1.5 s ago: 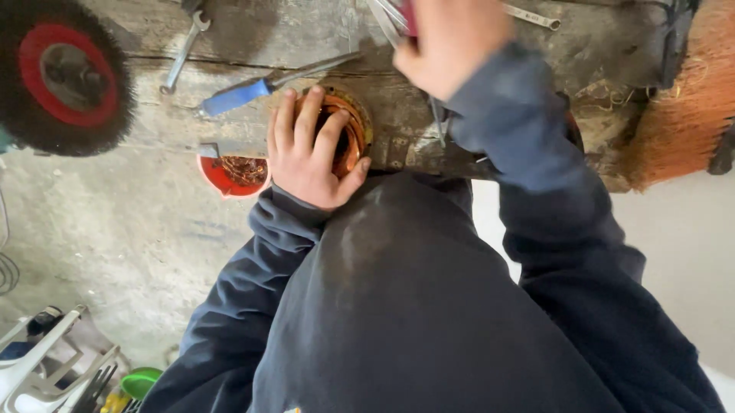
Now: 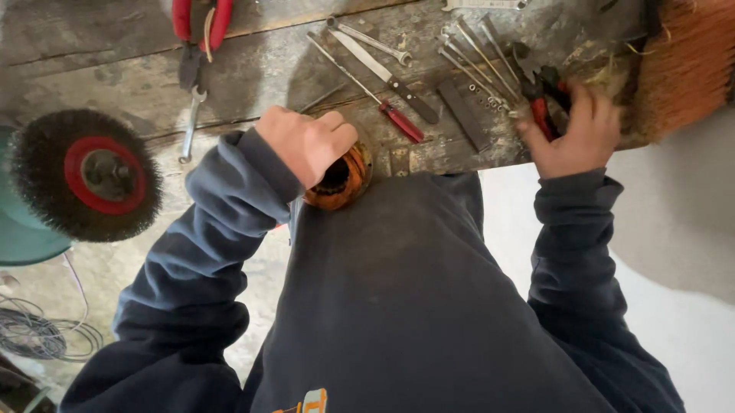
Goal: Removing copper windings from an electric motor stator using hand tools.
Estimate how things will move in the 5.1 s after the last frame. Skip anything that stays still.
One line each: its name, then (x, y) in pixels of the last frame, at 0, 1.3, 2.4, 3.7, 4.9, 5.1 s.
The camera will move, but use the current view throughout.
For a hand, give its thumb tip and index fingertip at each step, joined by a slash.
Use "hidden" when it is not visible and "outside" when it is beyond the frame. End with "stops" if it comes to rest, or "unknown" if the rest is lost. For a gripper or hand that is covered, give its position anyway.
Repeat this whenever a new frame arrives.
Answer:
motor stator with copper windings: (338, 174) (338, 157) (337, 158) (343, 158) (353, 173) (353, 171)
red and black cutting pliers: (542, 103) (428, 178) (386, 188) (393, 187) (422, 204) (447, 191)
left hand: (334, 141)/(331, 142) (356, 182)/(360, 156) (345, 180)/(360, 156) (343, 177)/(360, 154) (333, 185)/(361, 153) (335, 180)/(362, 148)
right hand: (532, 121)/(576, 87) (430, 183)/(441, 149) (406, 197)/(413, 173) (405, 206)/(406, 171) (429, 221)/(417, 183) (471, 211)/(446, 168)

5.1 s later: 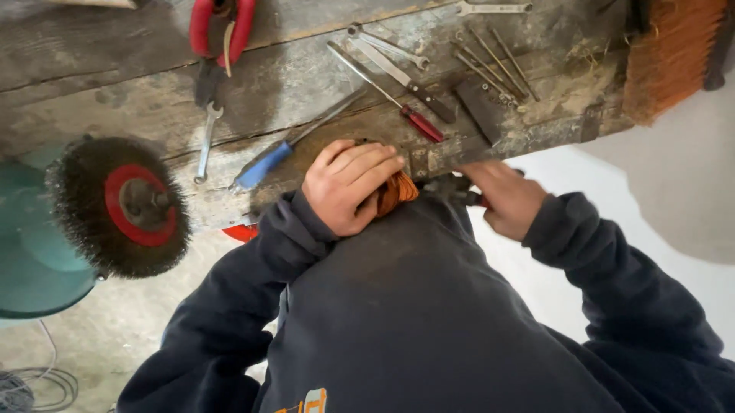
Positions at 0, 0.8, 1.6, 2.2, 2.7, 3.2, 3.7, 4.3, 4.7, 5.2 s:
motor stator with copper windings: (381, 181) (367, 184) (350, 170) (351, 169) (355, 177) stops
red and black cutting pliers: (457, 190) (428, 174) (433, 176) stops
bundle of copper wire: hidden (377, 187) (355, 214) (480, 185) (442, 160) (422, 234) (316, 256) (257, 297) (277, 308) (316, 312)
left hand: (371, 192)/(402, 160) (371, 159)/(379, 152) (351, 179)/(338, 135) (383, 218)/(378, 186) (419, 209)/(400, 194) (421, 255)/(402, 244) (307, 238)/(320, 216) (296, 297)/(253, 278) (305, 279)/(286, 270) (349, 312)/(331, 281)
right hand: (489, 208)/(464, 169) (430, 189)/(420, 166) (338, 242)/(334, 198) (520, 194)/(472, 181) (510, 170)/(495, 100) (445, 227)/(449, 230) (309, 314)/(318, 269) (256, 333)/(222, 260) (286, 344)/(241, 327) (321, 338)/(306, 323)

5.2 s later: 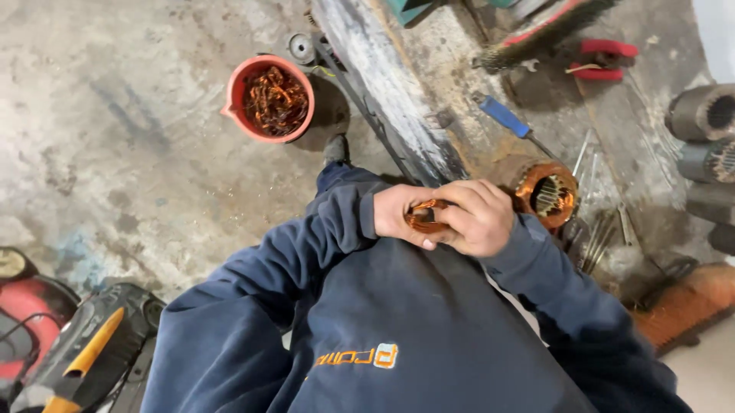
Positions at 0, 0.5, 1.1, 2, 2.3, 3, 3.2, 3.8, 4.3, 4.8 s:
bundle of copper wire: (426, 216) (430, 219) (384, 170) (372, 182) (359, 193) (338, 149) (282, 123) hidden hidden hidden
left hand: (429, 247)/(451, 215) (418, 239)/(417, 216) (376, 175)/(364, 169) (370, 190)/(371, 205) (354, 208)/(357, 196) (326, 156)/(321, 147) (282, 132)/(276, 123) (359, 162)/(359, 155) (552, 193)/(560, 182) (568, 221)/(558, 209)
right hand: (429, 234)/(441, 211) (429, 239)/(442, 217) (409, 168)/(405, 190) (360, 191)/(370, 154) (357, 208)/(386, 193) (362, 163)/(366, 163) (380, 180)/(384, 165) (443, 224)/(442, 209) (577, 261)/(584, 252) (570, 249)/(574, 238)

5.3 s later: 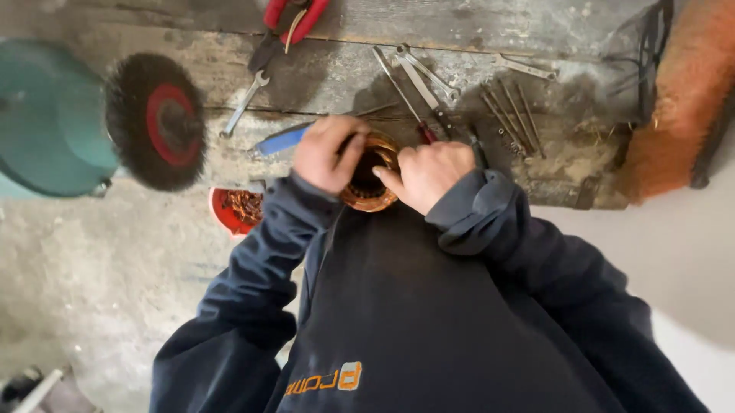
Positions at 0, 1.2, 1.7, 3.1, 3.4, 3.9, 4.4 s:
motor stator with copper windings: (370, 174) (371, 178) (371, 176) (384, 171) (386, 173) (379, 159) (379, 159)
copper wire bundle with paper insulation: hidden (386, 172) (393, 177) (437, 198) (441, 228) (496, 243) (444, 169)
left hand: (358, 140)/(360, 128) (375, 130)/(386, 137) (376, 138)/(375, 133) (391, 135)/(396, 119) (391, 138)/(397, 121) (426, 216)/(442, 176) (404, 224)/(389, 215)
right hand: (377, 176)/(413, 173) (377, 181)/(407, 184) (382, 200)/(408, 206) (404, 213)/(401, 217) (423, 241)/(429, 237) (475, 265)/(466, 261) (431, 244)/(446, 213)

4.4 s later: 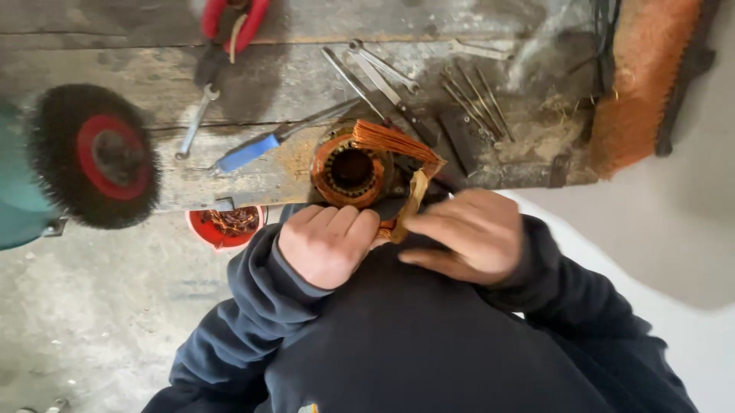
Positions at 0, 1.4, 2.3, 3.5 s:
copper wire bundle with paper insulation: (413, 178) (397, 153) (384, 148) (402, 168)
left hand: (381, 237)/(364, 231) (365, 220)/(352, 232) (362, 210)/(356, 221) (366, 228)/(362, 224)
right hand: (409, 255)/(420, 224) (388, 233)/(394, 209) (402, 197)/(399, 196) (413, 194)/(391, 178)

